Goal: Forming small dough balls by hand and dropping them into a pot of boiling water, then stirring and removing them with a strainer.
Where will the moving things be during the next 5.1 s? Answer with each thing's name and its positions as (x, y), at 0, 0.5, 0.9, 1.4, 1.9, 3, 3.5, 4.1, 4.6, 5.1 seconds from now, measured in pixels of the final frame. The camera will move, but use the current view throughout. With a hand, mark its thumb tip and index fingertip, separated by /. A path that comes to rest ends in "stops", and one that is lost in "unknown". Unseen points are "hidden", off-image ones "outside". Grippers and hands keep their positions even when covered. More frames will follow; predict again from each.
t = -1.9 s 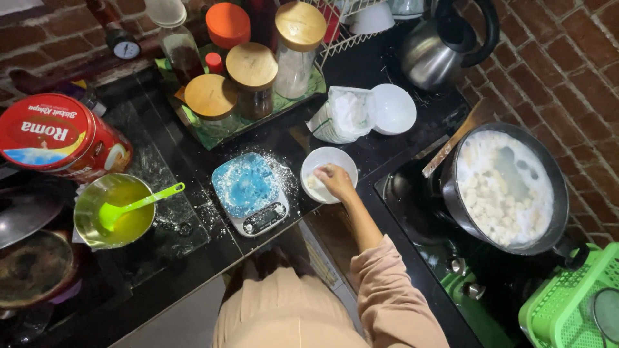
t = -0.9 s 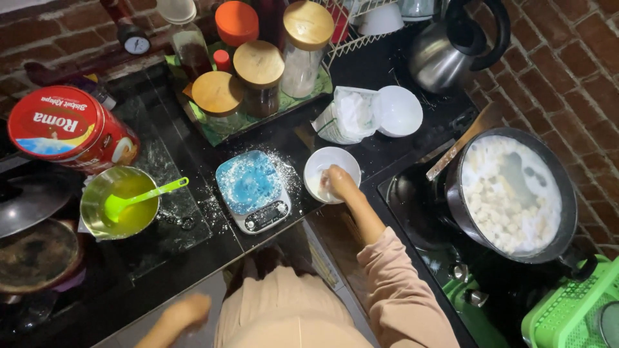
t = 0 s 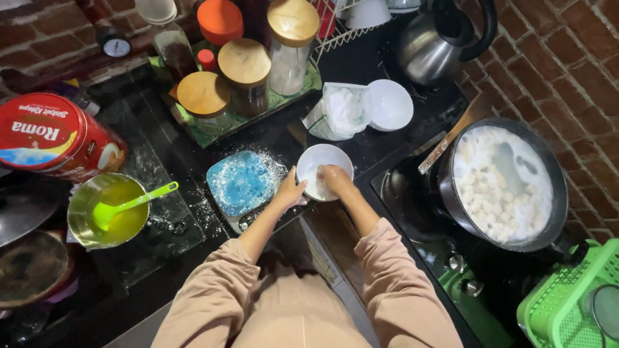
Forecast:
left hand: (312, 184)/(296, 168) (310, 184)/(296, 167) (310, 185)/(297, 169) (308, 184)/(295, 169) (309, 184)/(296, 169) (306, 179)/(304, 175) (324, 166)/(334, 176) (329, 172)/(336, 183) (323, 173)/(332, 177) (330, 165)/(333, 171)
right hand: (320, 179)/(319, 173) (316, 189)/(319, 188) (318, 203)/(318, 197) (317, 180)/(317, 174) (330, 167)/(337, 140) (327, 158)/(342, 151) (314, 166)/(355, 145) (316, 167)/(345, 146) (324, 175)/(334, 150) (329, 171)/(349, 145)

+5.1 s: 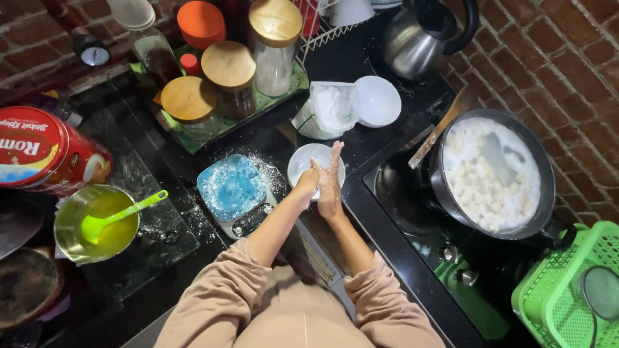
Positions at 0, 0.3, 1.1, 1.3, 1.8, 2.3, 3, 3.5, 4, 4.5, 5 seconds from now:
small lump of dough: hidden hidden hidden hidden hidden hidden hidden (324, 174) (319, 174) (314, 173) (308, 172)
left hand: (323, 164)/(326, 170) (321, 168)/(327, 173) (324, 171)/(333, 180) (323, 170)/(330, 176) (318, 164)/(328, 170) (326, 161)/(334, 171) (316, 166)/(327, 166) (319, 174)/(320, 176) (317, 173)/(315, 174) (315, 186)/(311, 173) (302, 184)/(305, 174)
right hand: (322, 171)/(341, 144) (323, 178)/(341, 151) (350, 171)/(359, 146) (350, 177)/(357, 149) (351, 174)/(355, 150) (339, 176)/(348, 148) (323, 192)/(329, 160) (325, 163)/(322, 156) (315, 172)/(314, 165) (313, 172)/(315, 167) (310, 172)/(310, 168)

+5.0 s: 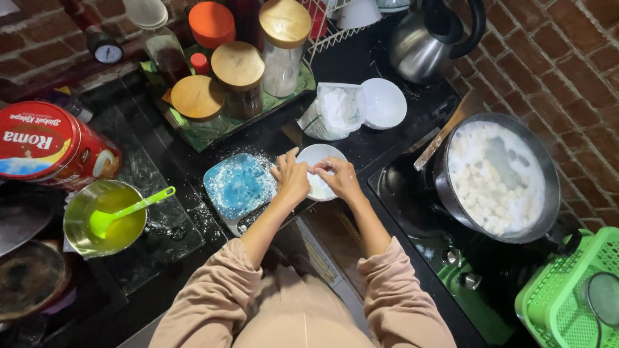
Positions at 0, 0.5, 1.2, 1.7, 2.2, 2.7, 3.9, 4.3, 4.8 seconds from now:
small lump of dough: (312, 171) (312, 180) (319, 182) (321, 178) (323, 169) (325, 164) (333, 173) (337, 175) (340, 174)
left hand: (306, 182)/(309, 173) (298, 177)/(297, 168) (297, 177)/(296, 169) (298, 179)/(297, 171) (297, 179)/(296, 171) (300, 178)/(298, 169) (302, 184)/(301, 176) stops
right hand: (315, 171)/(315, 167) (310, 180)/(309, 177) (317, 180)/(314, 179) (317, 184)/(322, 179) (321, 171)/(321, 163) (328, 166)/(328, 160) (332, 168)/(332, 160) (332, 170)/(334, 164) (331, 173)/(335, 167)

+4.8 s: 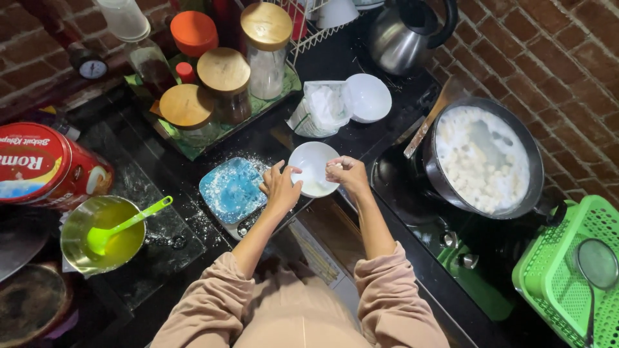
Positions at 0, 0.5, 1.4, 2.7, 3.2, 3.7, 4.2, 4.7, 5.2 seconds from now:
wooden spatula: (429, 120) (429, 120) (429, 120) (429, 120) (429, 120) (437, 109) (452, 114) (495, 167) (538, 210)
small lump of dough: (334, 169) (333, 167) (352, 152) hidden hidden hidden hidden hidden hidden
right hand: (325, 169)/(329, 163) (325, 163)/(328, 160) (359, 160)/(361, 150) (365, 136)/(370, 131) (388, 131)/(397, 125) (413, 133)/(430, 120) (446, 146)/(456, 132) (500, 205)/(505, 189) (555, 241)/(560, 228)

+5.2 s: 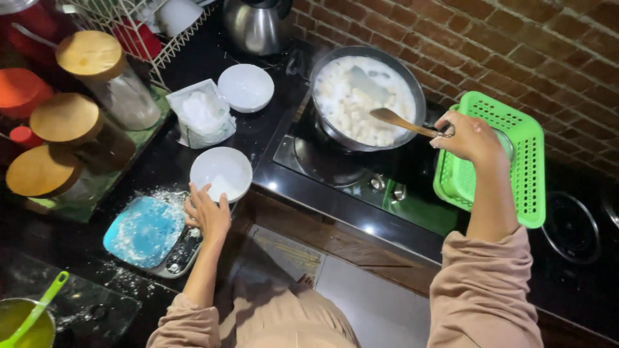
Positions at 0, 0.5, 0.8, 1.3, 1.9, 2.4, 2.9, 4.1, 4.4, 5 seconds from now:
wooden spatula: (411, 127) (429, 130) (427, 129) (410, 139) (408, 140) (410, 139) (409, 139) (390, 130) (387, 129) (389, 123)
right hand: (434, 147)/(435, 134) (459, 131)/(457, 126) (448, 125)/(450, 116) (422, 144)/(422, 136) (419, 147)/(418, 144) (422, 150)/(421, 147) (420, 149)/(420, 142) (394, 137)/(398, 139) (390, 134)/(394, 136) (396, 134)/(400, 135)

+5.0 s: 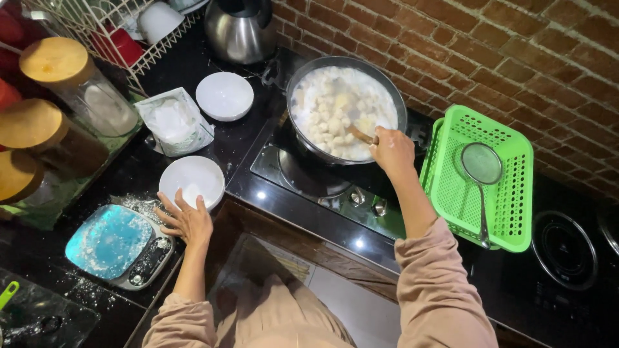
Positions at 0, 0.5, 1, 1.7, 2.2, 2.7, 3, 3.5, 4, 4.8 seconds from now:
wooden spatula: (363, 136) (353, 135) (373, 132) (361, 151) (347, 145) (336, 140) (336, 134) (390, 134) (409, 129) (389, 123)
left hand: (199, 199)/(179, 192) (200, 198)/(180, 192) (293, 218)/(294, 209) (294, 234)/(296, 225) (272, 211)/(269, 202) (268, 214)/(269, 206) (267, 216)/(269, 208) stops
right hand: (374, 146)/(378, 148) (362, 141)/(365, 143) (399, 141)/(399, 135) (369, 159)/(372, 152) (354, 151)/(357, 150) (342, 146)/(346, 144) (357, 146)/(357, 147) (419, 143)/(421, 135) (429, 116)/(427, 121) (398, 128)/(401, 129)

